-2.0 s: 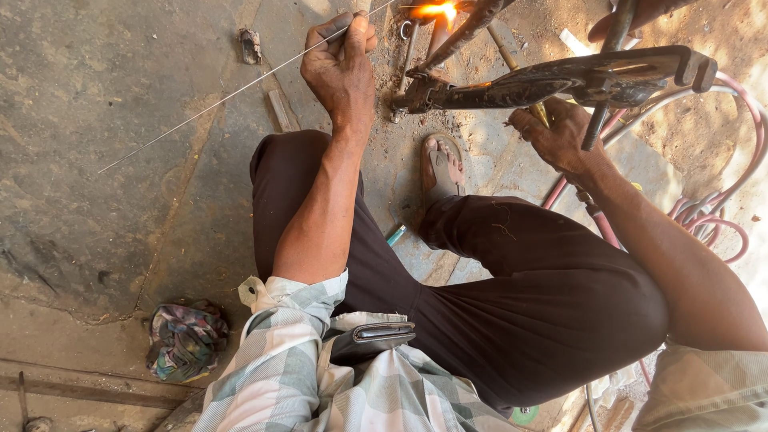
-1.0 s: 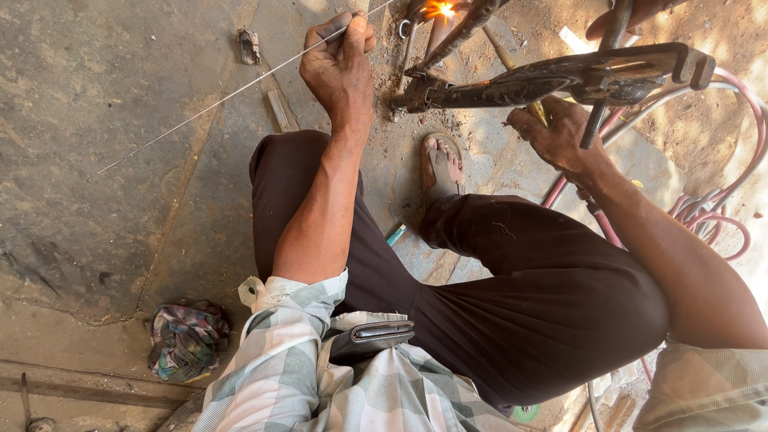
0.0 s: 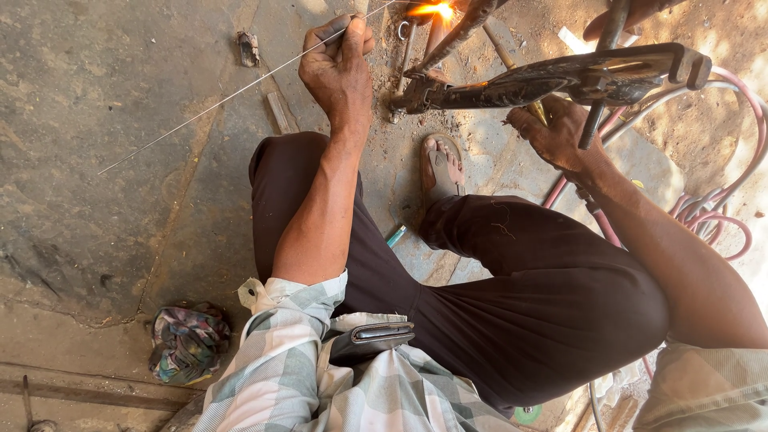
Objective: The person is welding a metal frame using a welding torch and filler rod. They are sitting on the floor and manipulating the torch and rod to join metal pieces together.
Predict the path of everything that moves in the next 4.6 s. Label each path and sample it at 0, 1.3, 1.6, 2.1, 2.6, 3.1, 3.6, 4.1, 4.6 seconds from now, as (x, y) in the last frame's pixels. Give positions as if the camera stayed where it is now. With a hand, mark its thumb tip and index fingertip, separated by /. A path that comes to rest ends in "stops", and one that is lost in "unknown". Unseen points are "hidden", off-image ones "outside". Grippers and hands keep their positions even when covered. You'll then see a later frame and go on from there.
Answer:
thin metal filler rod: (250, 85) (251, 86) (251, 86) (253, 86) (253, 85) (254, 86) (254, 86) (320, 59) (441, 9)
brass gas welding torch: (536, 110) (536, 110) (535, 111) (534, 111) (535, 112) (534, 112) (533, 112) (582, 138) (625, 206)
black metal frame: (500, 89) (500, 89) (500, 89) (500, 89) (500, 89) (500, 89) (500, 89) (500, 89) (489, 59)
left hand: (355, 28)/(349, 22) (355, 29)/(351, 22) (356, 30)/(351, 24) (355, 32)/(350, 24) (356, 31)/(351, 23) (356, 32)/(350, 23) (354, 31)/(350, 24) outside (496, 63)/outside
right hand: (512, 113)/(515, 118) (513, 113)/(516, 112) (513, 115)/(515, 114) (513, 116)/(516, 113) (512, 117)/(517, 115) (512, 118)/(518, 113) (511, 118)/(515, 110) (568, 148)/(575, 151) (607, 228)/(613, 231)

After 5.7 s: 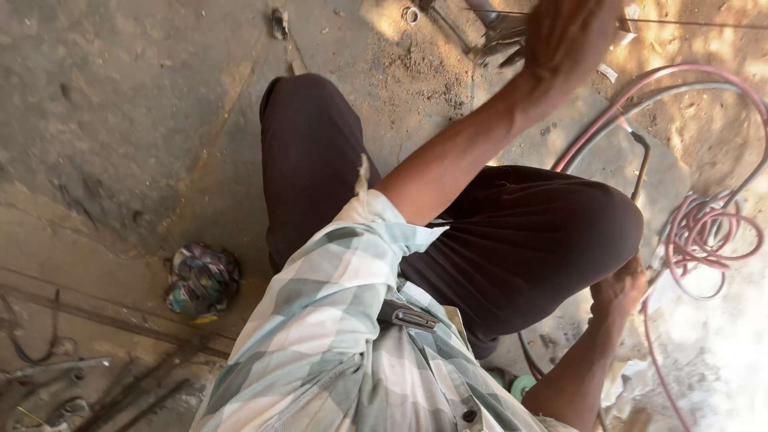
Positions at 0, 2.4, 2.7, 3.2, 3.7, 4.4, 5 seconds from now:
thin metal filler rod: (630, 19) hidden (278, 72) (280, 66) (296, 63) (282, 70) (288, 70)
brass gas welding torch: (637, 192) (529, 81) (517, 77) (506, 79) stops
black metal frame: (504, 34) (453, 18) stops
left hand: (625, 0)/outside (378, 5)/(380, 20) (380, 53)/(378, 39) (361, 43)/(357, 36) (347, 44)/(349, 39) (351, 46)/(354, 45) (350, 50)/(347, 43)
right hand: (608, 248)/(613, 249) (512, 81)/(511, 81) (502, 75)/(505, 91) (484, 93)/(505, 102) (481, 92)/(493, 68) (482, 96)/(493, 75) (480, 95)/(500, 109)

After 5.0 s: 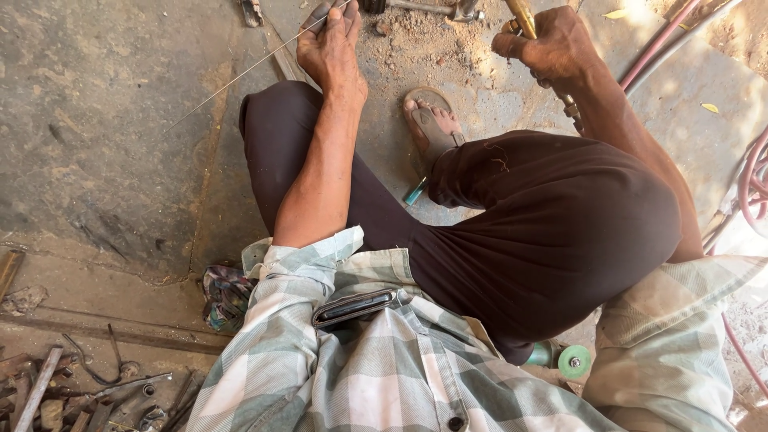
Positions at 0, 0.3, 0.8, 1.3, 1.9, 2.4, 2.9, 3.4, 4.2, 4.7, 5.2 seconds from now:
thin metal filler rod: (270, 54) (273, 52) (273, 53) (272, 54) (271, 53) (270, 54) (263, 58) (263, 59) (277, 52) (281, 48) (283, 46)

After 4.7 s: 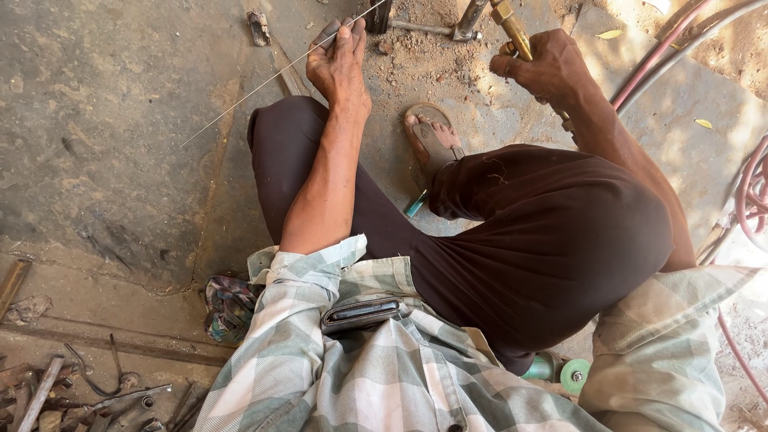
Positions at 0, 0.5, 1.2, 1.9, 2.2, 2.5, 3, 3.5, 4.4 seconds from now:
thin metal filler rod: (288, 66) (290, 64) (300, 59) (304, 60) (303, 62) (304, 63) (306, 64) (309, 66) (313, 69)
brass gas welding torch: (516, 36) (516, 34) (517, 38) (518, 41) (517, 44) (516, 45) (518, 46) (518, 49) (523, 52)
left hand: (345, 31)/(341, 25) (345, 30)/(341, 22) (348, 28)/(344, 22) (352, 29)/(349, 23) (352, 31)/(349, 24) (352, 32)/(348, 25) (354, 33)/(351, 26) (358, 32)/(356, 27) (363, 34)/(361, 26)
right hand: (494, 65)/(518, 67) (495, 63)/(516, 64) (495, 67)/(521, 75) (496, 71)/(516, 77) (496, 72)/(517, 79) (495, 74)/(518, 81) (498, 75)/(519, 81) (500, 79)/(519, 81) (500, 82)/(523, 88)

